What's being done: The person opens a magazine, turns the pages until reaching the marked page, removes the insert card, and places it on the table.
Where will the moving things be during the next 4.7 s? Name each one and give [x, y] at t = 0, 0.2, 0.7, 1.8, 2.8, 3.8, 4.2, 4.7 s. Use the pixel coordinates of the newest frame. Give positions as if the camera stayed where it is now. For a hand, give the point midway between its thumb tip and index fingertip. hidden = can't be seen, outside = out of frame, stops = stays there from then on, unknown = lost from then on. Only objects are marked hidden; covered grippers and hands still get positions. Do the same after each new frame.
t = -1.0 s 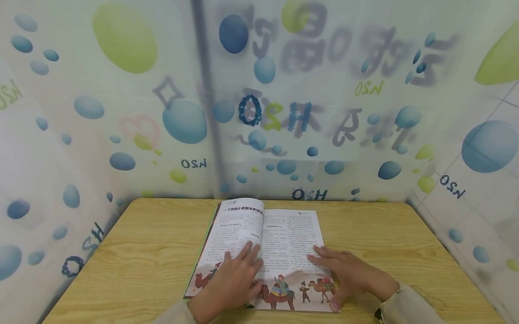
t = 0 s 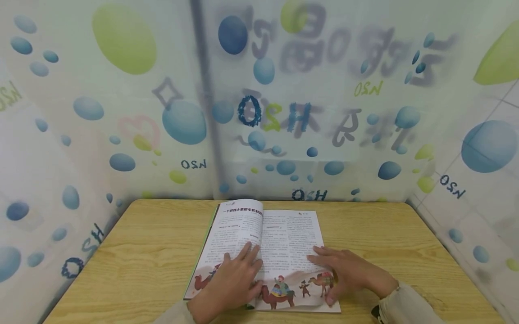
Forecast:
left hand: [257, 274] [260, 274] [262, 282] [267, 265] [267, 278] [256, 277] stops
right hand: [311, 278] [310, 276] [307, 262] [323, 247] [312, 281] [312, 280] unknown

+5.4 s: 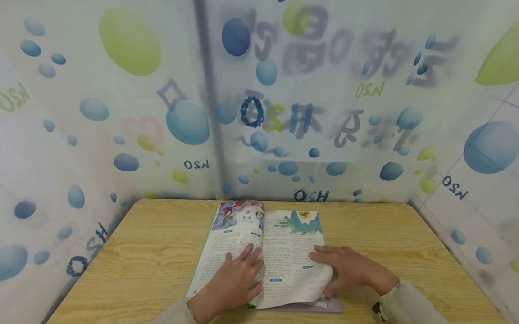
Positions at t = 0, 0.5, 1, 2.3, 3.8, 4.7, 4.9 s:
left hand: [258, 273] [264, 276] [265, 281] [267, 256] [260, 272] stops
right hand: [311, 274] [307, 261] [302, 252] [311, 280] stops

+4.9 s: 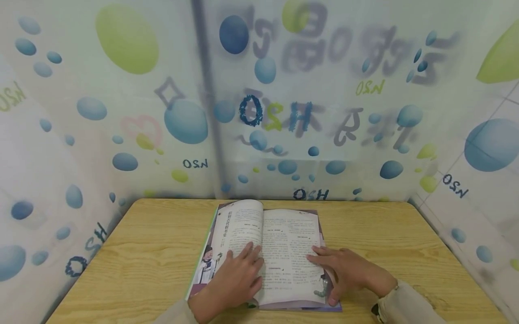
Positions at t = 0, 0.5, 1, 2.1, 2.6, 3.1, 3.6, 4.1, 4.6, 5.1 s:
left hand: [258, 270] [257, 271] [265, 278] [275, 269] [273, 275] [267, 280] [261, 278] [257, 273] stops
right hand: [312, 280] [310, 276] [307, 264] [321, 240] [315, 278] stops

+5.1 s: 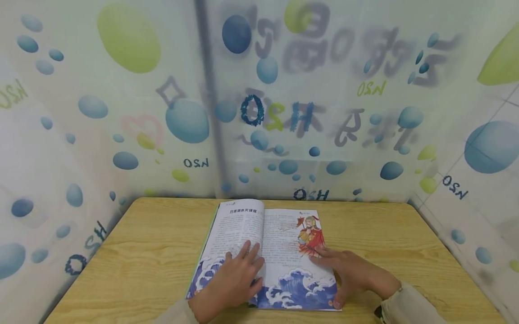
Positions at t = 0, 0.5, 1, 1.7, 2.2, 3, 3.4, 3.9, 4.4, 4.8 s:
left hand: [258, 271] [258, 271] [259, 272] [265, 278] [274, 267] [268, 278] [262, 279] [258, 274] stops
right hand: [315, 280] [314, 277] [310, 271] [309, 258] [322, 244] [315, 279] [316, 280] unknown

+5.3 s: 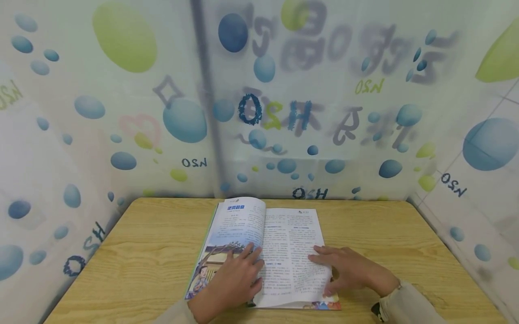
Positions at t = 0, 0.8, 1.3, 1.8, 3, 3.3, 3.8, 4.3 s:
left hand: [258, 273] [264, 277] [265, 280] [277, 271] [259, 274] stops
right hand: [311, 275] [309, 268] [305, 255] [309, 244] [311, 281] stops

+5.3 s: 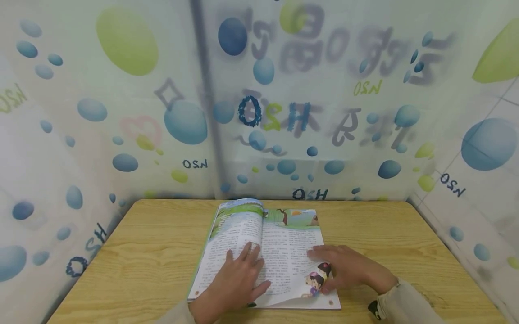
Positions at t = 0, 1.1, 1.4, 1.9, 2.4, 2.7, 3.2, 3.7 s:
left hand: [261, 273] [280, 280] [274, 279] [264, 279] [258, 277] stops
right hand: [309, 272] [321, 234] [314, 251] [308, 268] [308, 268] [308, 268] [300, 254] [281, 237]

